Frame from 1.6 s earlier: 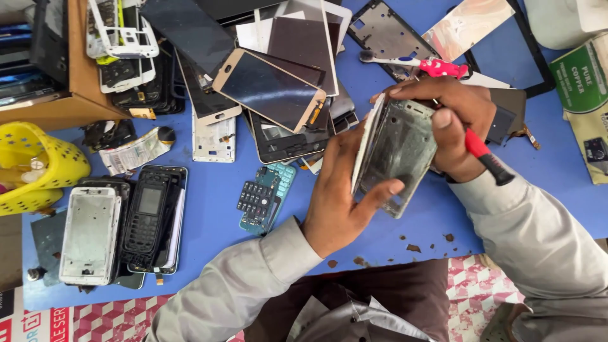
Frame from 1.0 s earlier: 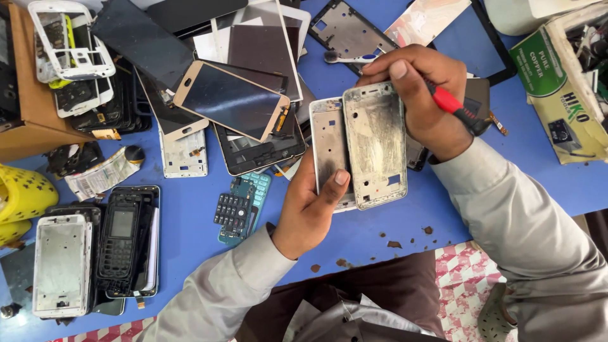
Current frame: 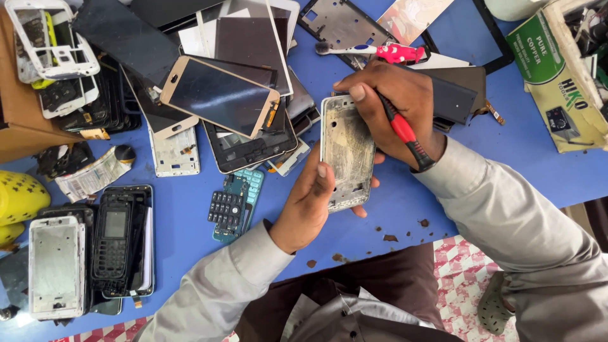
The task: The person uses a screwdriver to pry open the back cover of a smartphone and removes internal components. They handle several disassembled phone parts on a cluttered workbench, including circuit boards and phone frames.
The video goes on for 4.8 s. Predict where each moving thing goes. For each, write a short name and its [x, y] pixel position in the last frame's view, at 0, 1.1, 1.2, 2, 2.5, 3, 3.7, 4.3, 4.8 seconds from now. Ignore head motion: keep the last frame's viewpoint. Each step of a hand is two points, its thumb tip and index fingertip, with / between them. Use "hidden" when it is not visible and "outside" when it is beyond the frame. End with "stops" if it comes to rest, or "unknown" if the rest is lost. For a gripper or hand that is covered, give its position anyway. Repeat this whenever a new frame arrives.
red and black screwdriver: [402, 128] [416, 155] [417, 154] [420, 151] [429, 144] [425, 151] [436, 140] [426, 139] [427, 135]
stacked silver-white phone frames: [347, 152] [360, 139] [363, 138] [364, 136] [374, 130] [376, 126] stops
left hand: [321, 164]/[351, 130] [350, 171]/[357, 130] [347, 177]/[360, 127] [327, 163]/[361, 124] [339, 171]/[363, 121] [348, 178]/[363, 126] [335, 164]/[363, 127] [351, 188]/[359, 120] [358, 189]/[355, 122]
right hand: [354, 86]/[347, 87] [374, 126]/[370, 116] [379, 125]/[371, 112] [379, 116]/[370, 100] [395, 106]/[392, 106] [400, 125]/[380, 114] [406, 102]/[386, 111] [405, 120]/[368, 114] [397, 103]/[367, 110]

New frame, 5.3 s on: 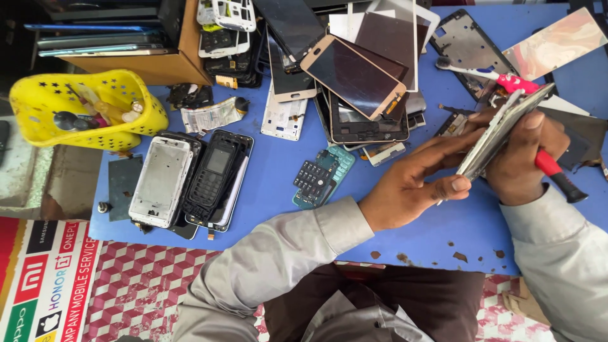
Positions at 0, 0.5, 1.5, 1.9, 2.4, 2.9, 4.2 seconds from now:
red and black screwdriver: [546, 163] [534, 167] [553, 161] [556, 159] [546, 156] [607, 145] [540, 125]
stacked silver-white phone frames: [499, 135] [491, 140] [480, 147] [477, 150] [462, 156] [446, 165] [439, 185]
left hand: [464, 188]/[475, 138] [471, 193]/[477, 141] [442, 161]/[468, 149] [444, 163]/[466, 144] [444, 165]/[449, 162] [431, 172]/[425, 171] [421, 184]/[404, 188]
right hand: [543, 122]/[490, 120] [526, 123]/[473, 138] [545, 106]/[517, 135] [552, 105]/[517, 131] [532, 97]/[497, 112] outside [510, 141]/[537, 88]

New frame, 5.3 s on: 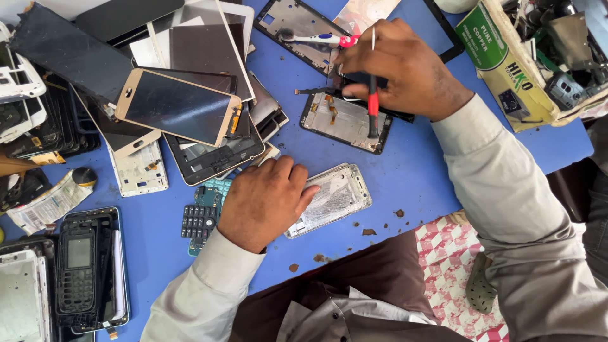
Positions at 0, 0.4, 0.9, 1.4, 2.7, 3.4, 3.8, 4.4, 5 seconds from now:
red and black screwdriver: [373, 100] [356, 132] [342, 151] [342, 146] [377, 149] [332, 203] [347, 187] [325, 178] [334, 174]
black phone display assembly with orange flex cable: [346, 122] [346, 122] [304, 131] [321, 130] [309, 123] [290, 146] [241, 160] [263, 131] [266, 134]
left hand: [315, 192]/[292, 184] [318, 183]/[294, 179] [319, 178]/[296, 175] [315, 174]/[295, 174] [309, 162]/[316, 141] [274, 151]/[293, 125] [231, 148]/[270, 112] [239, 156]/[284, 110] [234, 156]/[279, 111]
right hand: [348, 103]/[345, 77] [339, 145]/[322, 118] [321, 152]/[321, 134] [330, 151]/[320, 123] [341, 112]/[350, 101] [320, 181]/[316, 173] [308, 164]/[325, 129] [304, 156]/[303, 143] [303, 141]/[305, 131]

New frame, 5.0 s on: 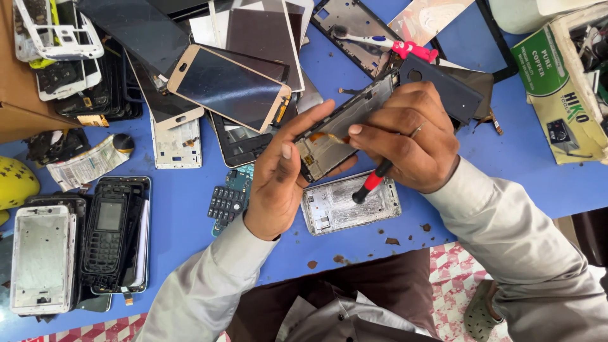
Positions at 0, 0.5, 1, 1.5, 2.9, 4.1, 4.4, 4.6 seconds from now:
red and black screwdriver: [375, 179] [404, 156] [430, 175] [435, 177] [484, 152] [455, 135] stops
black phone display assembly with orange flex cable: [344, 128] [336, 131] [338, 142] [337, 144] [326, 145] [314, 143] stops
left hand: [284, 145]/[327, 107] [258, 143]/[305, 117] [265, 147]/[302, 130] [274, 150]/[304, 128] [209, 164]/[309, 121] [230, 167]/[303, 115] stops
right hand: [346, 140]/[355, 130] [389, 107]/[416, 80] [417, 121]/[413, 96] [423, 125]/[413, 101] [489, 101]/[433, 56] [385, 139]/[393, 98] stops

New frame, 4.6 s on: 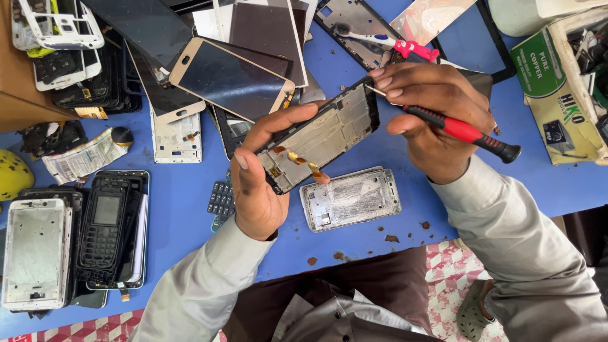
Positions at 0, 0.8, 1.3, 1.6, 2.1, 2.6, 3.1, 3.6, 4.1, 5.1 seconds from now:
red and black screwdriver: [461, 130] [455, 131] [463, 112] [464, 105] [459, 78] [439, 98] [446, 100] [447, 102] [447, 97] [445, 94]
black phone display assembly with orange flex cable: [318, 136] [331, 131] [330, 133] [329, 135] [329, 147] [331, 150] [328, 150] [333, 154] stops
left hand: [235, 155]/[302, 111] [316, 156]/[327, 117] [308, 152]/[321, 115] [300, 145]/[319, 113] [292, 137]/[320, 112] [290, 139]/[320, 118] [283, 138]/[312, 118] [292, 143]/[320, 125] stops
right hand: [393, 134]/[397, 95] [385, 117]/[393, 92] [390, 103]/[435, 85] [397, 94]/[451, 75] [392, 87]/[532, 60] [398, 100]/[507, 84] [408, 102]/[427, 86] [401, 109]/[509, 80] [423, 86]/[466, 70] [416, 97]/[510, 68]

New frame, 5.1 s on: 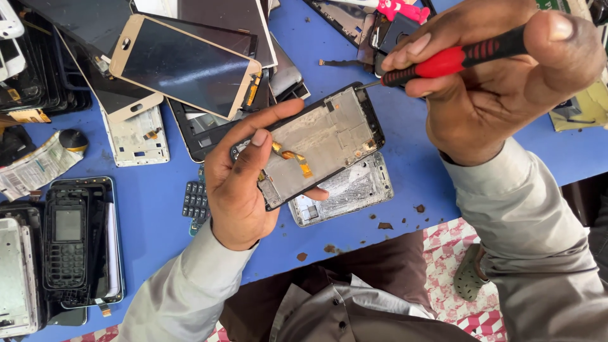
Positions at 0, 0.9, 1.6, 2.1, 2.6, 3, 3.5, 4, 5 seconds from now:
red and black screwdriver: [441, 64] [444, 54] [448, 49] [456, 40] [455, 43] [462, 40] stops
left hand: [258, 135]/[294, 108] [265, 137]/[301, 112] [266, 136]/[301, 110] [270, 136]/[303, 107] [268, 133]/[304, 105] [268, 134]/[304, 105] [270, 135]/[307, 105] [270, 133]/[307, 106] [268, 133]/[302, 104]
right hand: [406, 68]/[527, 25] [403, 82]/[539, 22] [410, 71]/outside [444, 50]/outside [444, 45]/outside [449, 44]/outside [444, 50]/[481, 10] [435, 62]/[475, 9] [436, 52]/outside

